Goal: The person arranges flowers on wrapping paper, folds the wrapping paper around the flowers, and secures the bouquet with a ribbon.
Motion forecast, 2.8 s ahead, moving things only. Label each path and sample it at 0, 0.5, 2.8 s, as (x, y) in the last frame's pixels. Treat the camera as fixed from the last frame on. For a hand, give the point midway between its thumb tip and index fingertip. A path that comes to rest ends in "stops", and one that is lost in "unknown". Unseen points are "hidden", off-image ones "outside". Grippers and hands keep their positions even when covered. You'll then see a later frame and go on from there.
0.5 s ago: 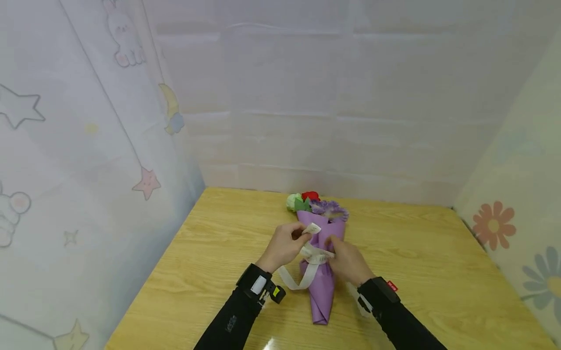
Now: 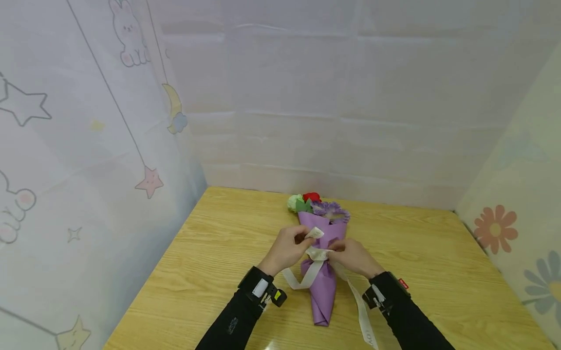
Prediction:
left hand: (321, 243) (312, 250) (308, 231)
right hand: (334, 253) (350, 235) (349, 310)

